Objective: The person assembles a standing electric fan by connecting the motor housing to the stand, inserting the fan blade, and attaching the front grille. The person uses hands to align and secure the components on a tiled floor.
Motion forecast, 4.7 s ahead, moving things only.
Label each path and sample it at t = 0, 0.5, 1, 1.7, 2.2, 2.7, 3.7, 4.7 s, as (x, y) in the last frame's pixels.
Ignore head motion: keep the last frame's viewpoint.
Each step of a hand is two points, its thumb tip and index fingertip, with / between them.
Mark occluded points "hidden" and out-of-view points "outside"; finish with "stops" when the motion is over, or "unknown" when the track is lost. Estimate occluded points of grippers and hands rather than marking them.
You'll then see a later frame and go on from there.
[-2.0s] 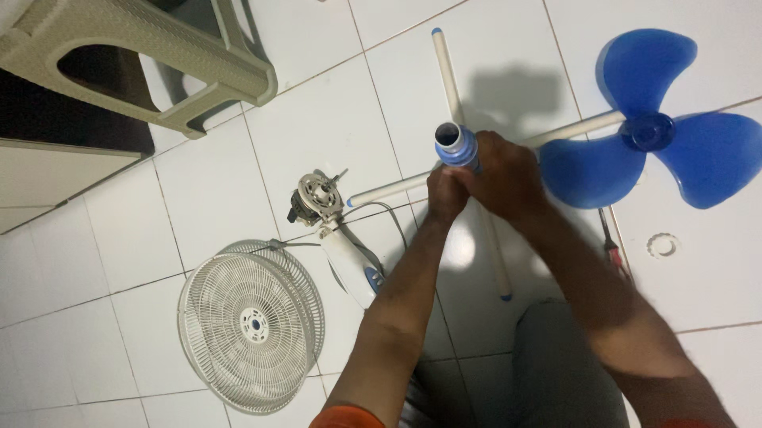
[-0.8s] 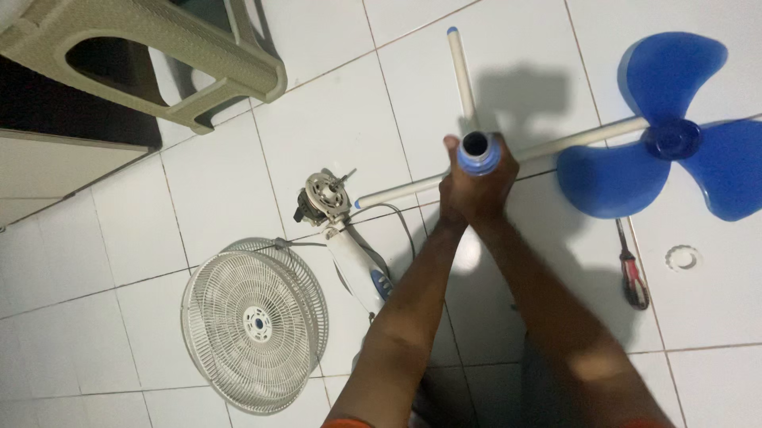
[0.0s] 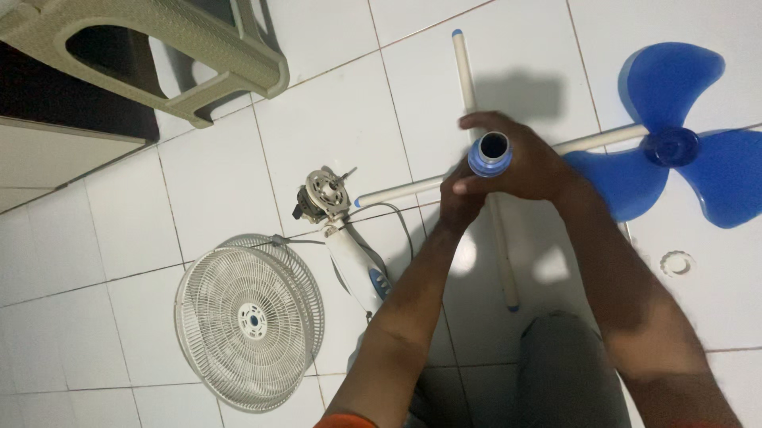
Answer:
right hand: (461, 190)/(467, 132) (452, 157)/(474, 149) (456, 170)/(490, 146) (469, 186)/(504, 155) (468, 179)/(502, 153) (464, 165)/(503, 148) (472, 178)/(505, 155) (471, 179)/(482, 159)

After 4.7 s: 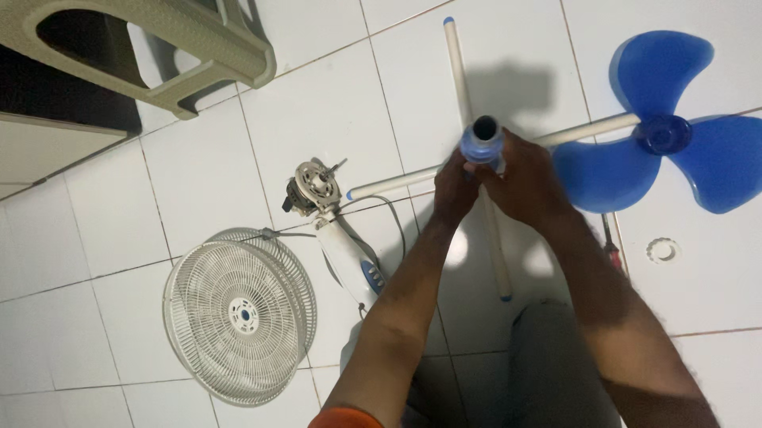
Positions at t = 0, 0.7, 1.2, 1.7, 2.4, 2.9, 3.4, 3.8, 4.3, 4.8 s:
white fan motor housing with buttons and cord: (333, 233) (333, 233) (333, 233) (333, 233) (333, 233) (333, 233) (333, 233) (338, 237) (344, 245) (344, 295)
left hand: (482, 164)/(474, 141) (483, 159)/(474, 139) (481, 164)/(473, 142) (483, 165)/(479, 151) (489, 161)/(479, 141) (482, 166)/(471, 142) (393, 215)/(375, 204) (369, 236)/(337, 251) (368, 245)/(345, 258) (377, 309)/(354, 298)
right hand: (465, 168)/(476, 147) (461, 163)/(494, 141) (459, 166)/(476, 147) (453, 156)/(464, 156) (462, 136)/(471, 147) (461, 136)/(483, 135) (485, 213)/(508, 184) (552, 315)/(568, 302) (527, 316)/(537, 300) (446, 325)/(454, 302)

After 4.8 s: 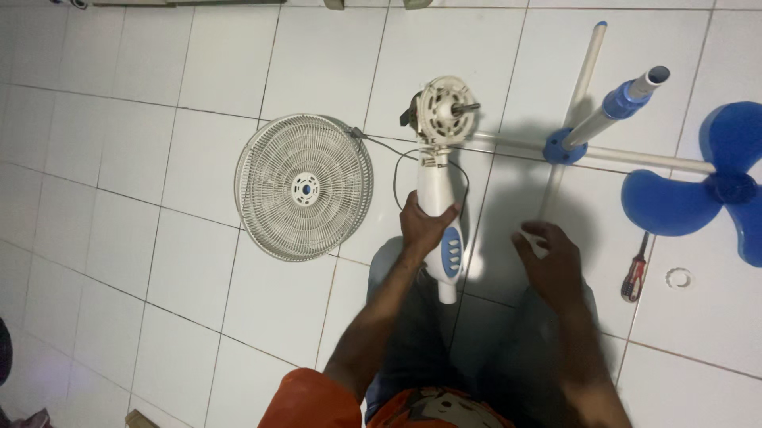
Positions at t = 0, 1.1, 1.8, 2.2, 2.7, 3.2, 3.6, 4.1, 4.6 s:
white and blue fan stand with cross base: (586, 132) (586, 132) (599, 125) (596, 130) (591, 136) (588, 138) (588, 138) (579, 125) (568, 132)
white fan motor housing with buttons and cord: (436, 184) (714, 267) outside outside outside outside outside outside outside
left hand: (458, 206)/(434, 196) (691, 348)/(684, 243) (653, 97)/(655, 52) (644, 92)/(647, 66) (633, 98)/(633, 70) (614, 93)/(618, 59) (559, 125)/(562, 88) (608, 112)/(616, 80) (600, 125)/(590, 80)
right hand: (516, 236)/(525, 225) (654, 266)/(677, 244) outside outside outside outside outside outside outside

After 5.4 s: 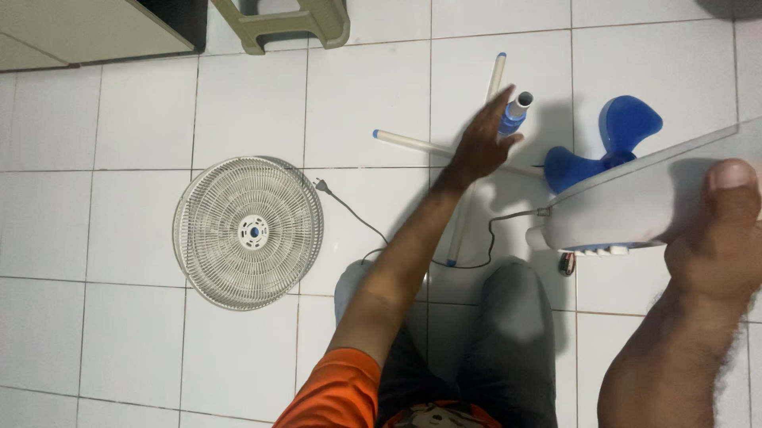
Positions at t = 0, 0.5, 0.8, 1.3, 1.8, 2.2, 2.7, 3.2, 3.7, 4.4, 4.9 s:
white and blue fan stand with cross base: (494, 143) (482, 148) (473, 152) (453, 152) (450, 151) (454, 150) (456, 149) (458, 152) (459, 146) stops
white fan motor housing with buttons and cord: (673, 193) (655, 167) (635, 122) (566, 50) (538, 42) (536, 38) (535, 33) (535, 25) (539, 21) (528, 18) (525, 21)
left hand: (523, 135)/(512, 89) (515, 138)/(502, 108) (508, 146)/(496, 117) (486, 143)/(470, 116) (487, 151)/(469, 119) (490, 148)/(470, 121) (492, 146)/(475, 118) (495, 145)/(483, 116) (495, 136)/(484, 113) stops
right hand: (721, 185)/(687, 175) (697, 148)/(671, 137) (667, 91)/(653, 80) (605, 2)/outside outside outside (556, 0)/outside (542, 13)/outside (527, 1)/outside outside (502, 8)/outside

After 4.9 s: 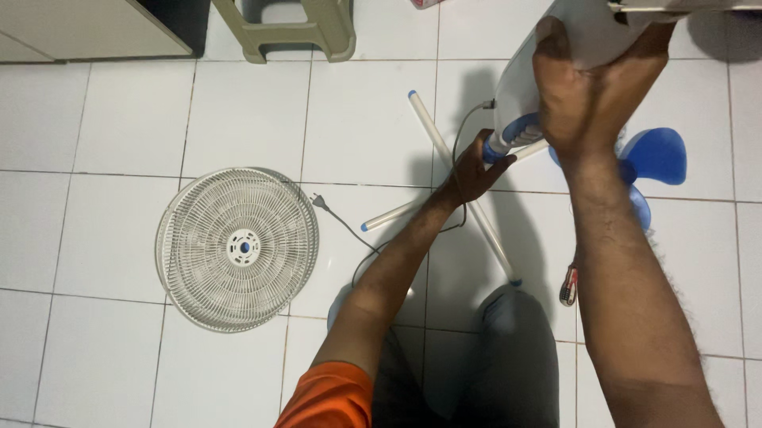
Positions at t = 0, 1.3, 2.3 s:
white and blue fan stand with cross base: (477, 170) (491, 186) (490, 196)
white fan motor housing with buttons and cord: (566, 53) (590, 48) (552, 73)
left hand: (513, 158)/(501, 135) (470, 172)/(449, 125) (533, 129)/(516, 50)
right hand: (544, 40)/outside (553, 54)/(612, 3) (545, 70)/(581, 41)

